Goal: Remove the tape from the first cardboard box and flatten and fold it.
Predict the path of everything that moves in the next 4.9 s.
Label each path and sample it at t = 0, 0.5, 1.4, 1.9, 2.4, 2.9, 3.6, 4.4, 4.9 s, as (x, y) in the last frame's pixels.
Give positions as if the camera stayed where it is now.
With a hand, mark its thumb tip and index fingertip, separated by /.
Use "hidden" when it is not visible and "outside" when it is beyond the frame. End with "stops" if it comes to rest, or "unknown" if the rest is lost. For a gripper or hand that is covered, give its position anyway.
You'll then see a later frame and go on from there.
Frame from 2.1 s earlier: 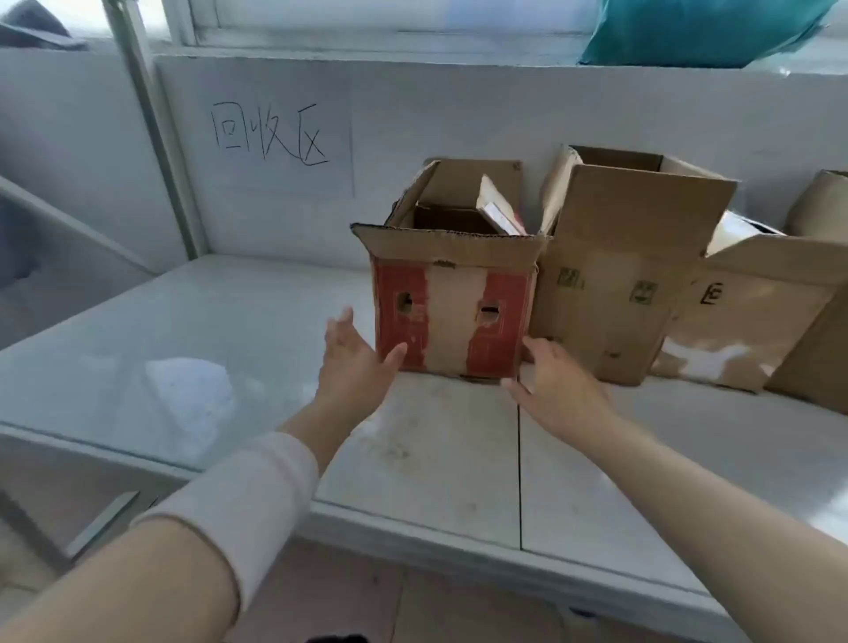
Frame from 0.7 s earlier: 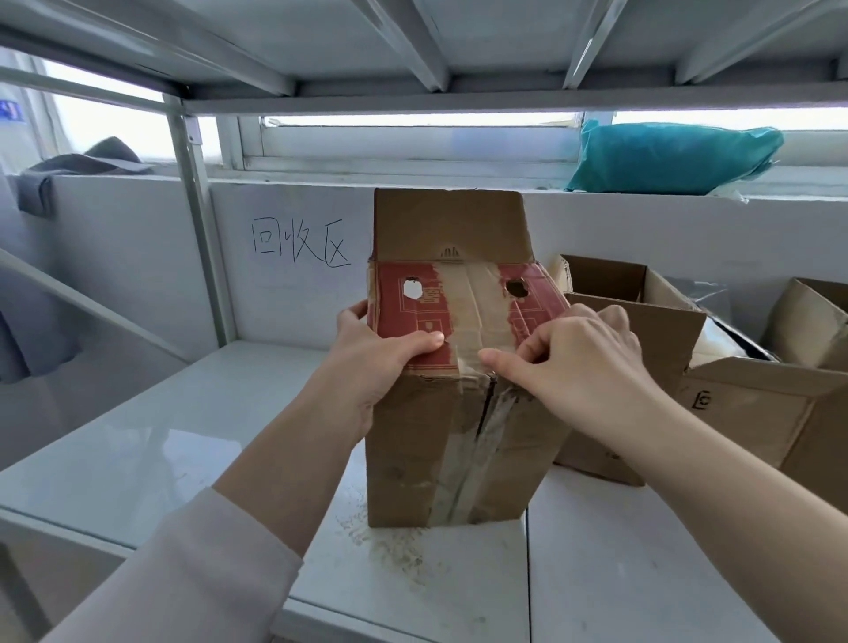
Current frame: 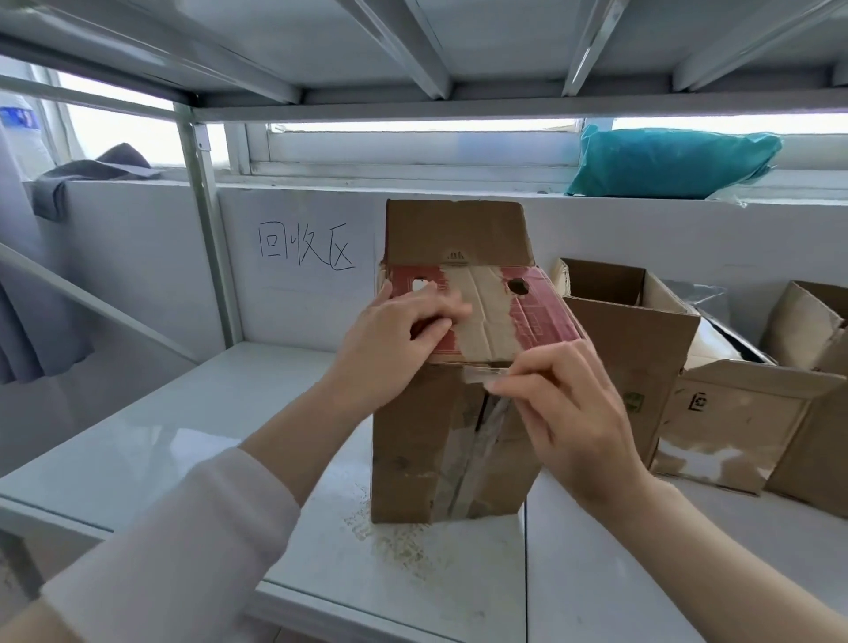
red-printed cardboard box: (461, 371) (456, 383) (428, 345) (381, 394) (329, 425) (321, 435) (310, 451) (308, 437) (315, 430)
strip of clear tape: (477, 431) (481, 480) (529, 428) (509, 393) (442, 401) (459, 386) (483, 434) (469, 419) (520, 578)
left hand: (454, 314)/(471, 286) (484, 341)/(443, 302) (419, 241)/(402, 250) (210, 307)/(208, 341) (152, 377)/(161, 407) (158, 398)/(167, 427) (133, 416)/(149, 436) (142, 403)/(154, 418) (152, 396)/(164, 420)
right hand: (497, 378)/(497, 367) (488, 502)/(514, 482) (546, 442)/(546, 431) (544, 384)/(553, 375) (450, 396)/(460, 399) (451, 432)/(460, 390) (512, 422)/(473, 436) (466, 417)/(477, 422) (520, 565)/(521, 564)

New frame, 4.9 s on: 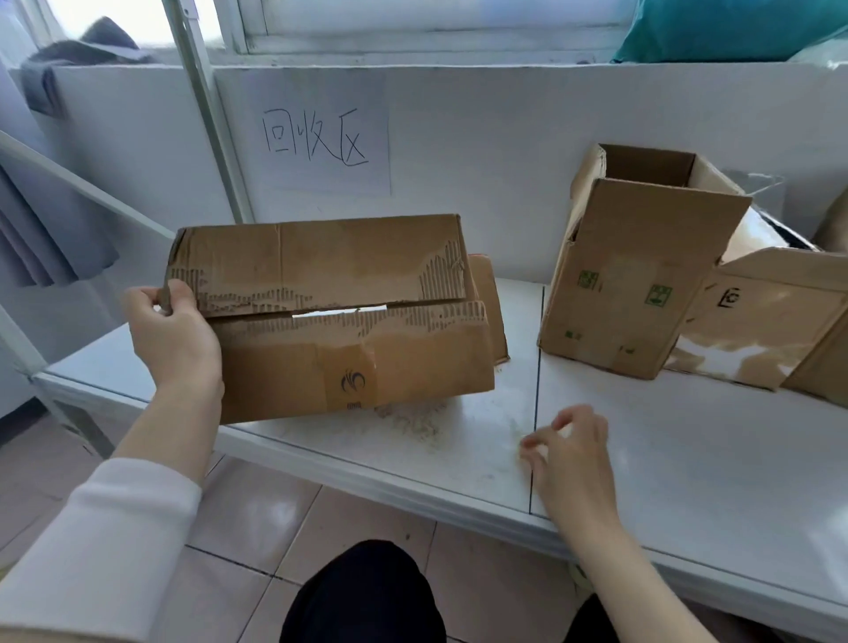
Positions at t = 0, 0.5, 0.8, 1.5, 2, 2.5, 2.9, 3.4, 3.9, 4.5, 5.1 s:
red-printed cardboard box: (334, 318) (350, 322) (351, 323) (329, 318) (331, 326) (315, 313) (236, 324) (262, 393) (294, 398) (308, 399) (293, 394)
strip of clear tape: (527, 453) (543, 433) hidden hidden hidden hidden hidden (532, 432) stops
left hand: (172, 277)/(186, 299) (178, 278)/(201, 296) (164, 276)/(206, 285) (291, 299)/(220, 261) (259, 296)/(214, 244) (106, 236)/(147, 248) outside/(47, 256) (156, 458)/(118, 478) (299, 354)/(289, 330) (268, 336)/(248, 318) (264, 402)/(251, 373)
right hand: (528, 441)/(529, 440) (546, 439)/(555, 415) (454, 349)/(483, 286) (408, 241)/(522, 186) (352, 293)/(465, 225) (412, 259)/(438, 228) (319, 393)/(289, 338) (361, 418)/(382, 394) (340, 381)/(361, 345) (340, 392)/(366, 351) (340, 402)/(376, 362)

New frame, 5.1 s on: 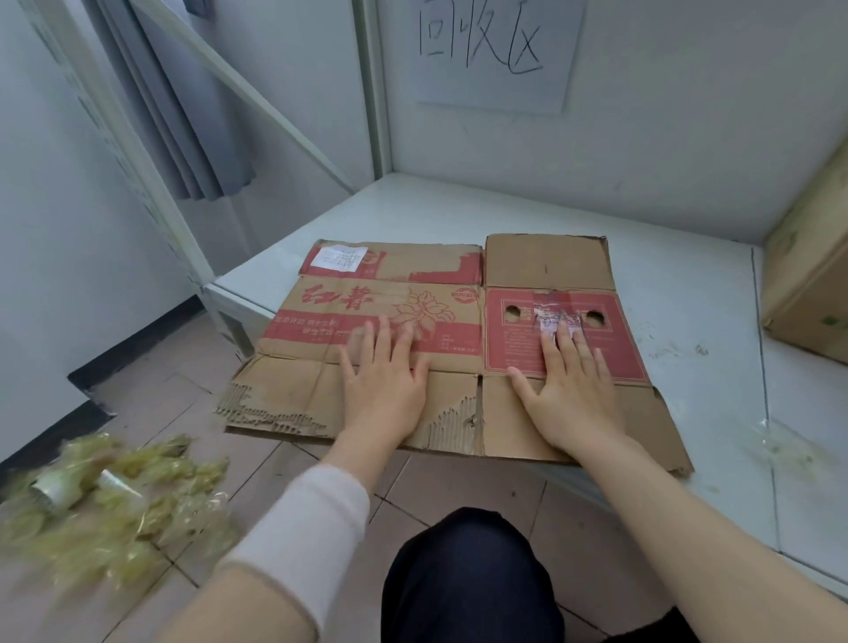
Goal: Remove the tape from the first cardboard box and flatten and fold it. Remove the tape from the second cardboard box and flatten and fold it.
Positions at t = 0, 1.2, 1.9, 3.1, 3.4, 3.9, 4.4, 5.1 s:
red-printed cardboard box: (457, 345) (461, 207) (465, 192) stops
green-printed cardboard box: (811, 259) (811, 259) (811, 259) outside (738, 220) (700, 234) (705, 235) (728, 233)
strip of clear tape: hidden hidden hidden outside outside (731, 287) (735, 281) (720, 312)
left hand: (425, 348)/(407, 314) (382, 242)/(375, 243) (518, 255)/(513, 248) outside/(805, 144) (824, 84)/(655, 102) (736, 104)/(598, 124) (755, 98)/(810, 97) outside
right hand: (511, 362)/(549, 321) (529, 256)/(552, 257) (621, 278)/(638, 257) outside outside (821, 100)/(816, 152) (821, 241)/(842, 208) (792, 303)/(835, 284)

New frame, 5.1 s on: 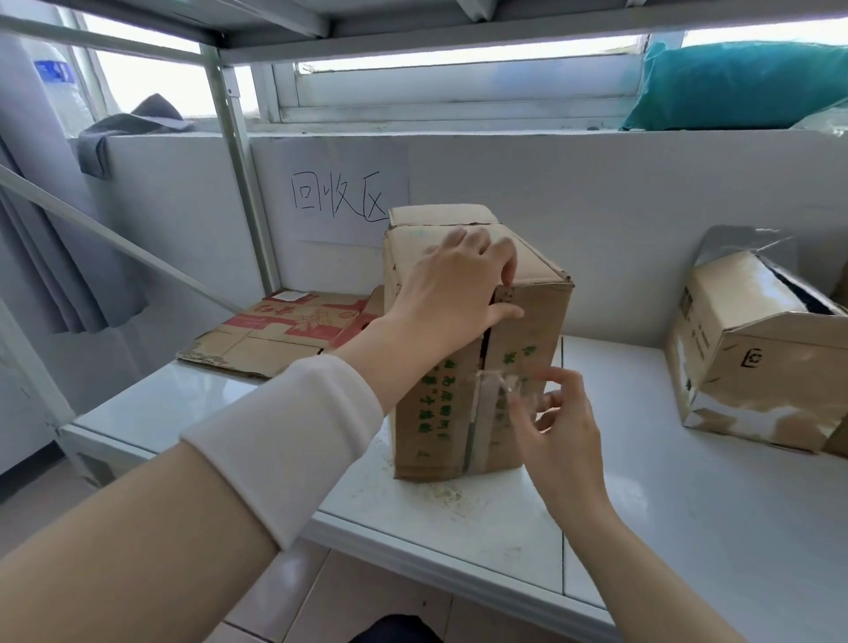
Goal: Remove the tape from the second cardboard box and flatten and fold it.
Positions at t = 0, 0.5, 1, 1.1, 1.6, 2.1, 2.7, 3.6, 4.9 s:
green-printed cardboard box: (470, 345) (422, 301) (384, 308) (375, 310) (352, 323) (345, 333) (332, 338) (381, 345) (382, 395)
strip of clear tape: (497, 398) (475, 309) (419, 307) (431, 296) (454, 301) (477, 295) (561, 315) (581, 490) (566, 487)
left hand: (532, 296)/(512, 260) (397, 176)/(379, 179) (247, 232)/(244, 252) (231, 242)/(229, 263) (210, 271)/(206, 292) (194, 283)/(195, 300) (163, 294)/(169, 308) (225, 304)/(227, 318) (322, 375)/(234, 346)
right hand: (509, 390)/(527, 375) (489, 304)/(502, 301) (387, 319)/(425, 299) (434, 303)/(446, 303) (420, 316)/(442, 304) (484, 307)/(481, 305) (567, 314)/(585, 313) (574, 496)/(594, 471) (455, 309)/(507, 279)

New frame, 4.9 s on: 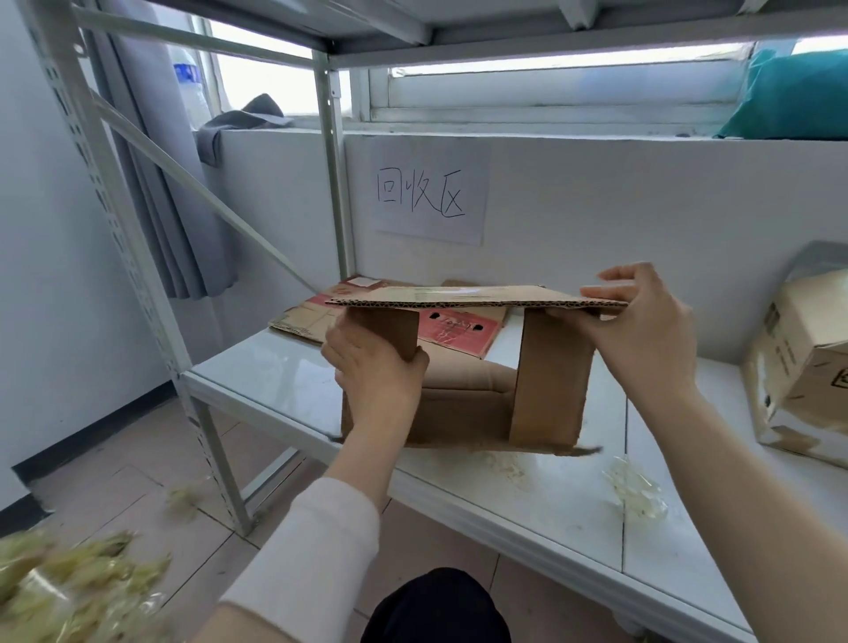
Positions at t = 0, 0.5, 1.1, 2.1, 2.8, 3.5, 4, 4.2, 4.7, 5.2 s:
green-printed cardboard box: (466, 369) (462, 375) (395, 413) (399, 442) (407, 464) (404, 448) (397, 436) (397, 410) (408, 331) (408, 334)
left hand: (417, 345)/(346, 313) (316, 294)/(329, 291) (235, 397)/(258, 378) (304, 396)/(288, 371) (382, 373)/(366, 352) (375, 425)/(358, 395) (309, 487)/(311, 480) (285, 443)/(288, 435) (326, 321)/(323, 321) (330, 320)/(303, 332)
right hand: (549, 295)/(598, 273) (563, 348)/(567, 322) (488, 477)/(475, 431) (489, 420)/(523, 392) (453, 449)/(483, 407) (456, 463)/(488, 422) (463, 459)/(490, 422) (494, 427)/(545, 417) (466, 332)/(480, 339) (460, 332)/(485, 348)

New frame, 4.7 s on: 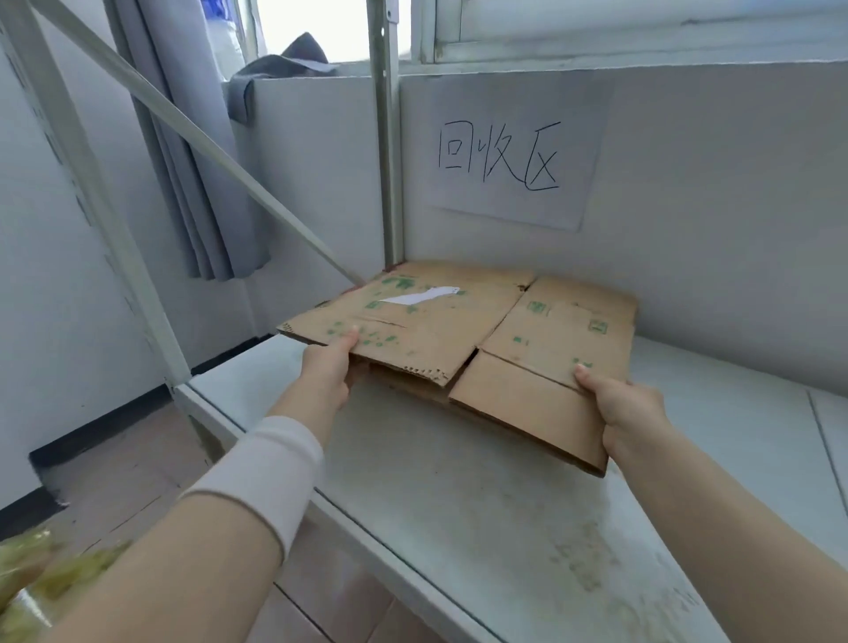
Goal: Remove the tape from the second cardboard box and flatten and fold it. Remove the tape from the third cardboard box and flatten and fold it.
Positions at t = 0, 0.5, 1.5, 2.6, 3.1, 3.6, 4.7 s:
green-printed cardboard box: (470, 345) (466, 343) (409, 305) stops
strip of clear tape: hidden hidden hidden outside outside (769, 516) (792, 540)
left hand: (362, 332)/(358, 332) (368, 323)/(333, 336) outside outside (769, 351)/(628, 257) (723, 323)/(589, 249) outside
right hand: (568, 366)/(586, 375) (548, 355)/(580, 378) outside outside outside (842, 415)/outside (808, 545)/outside

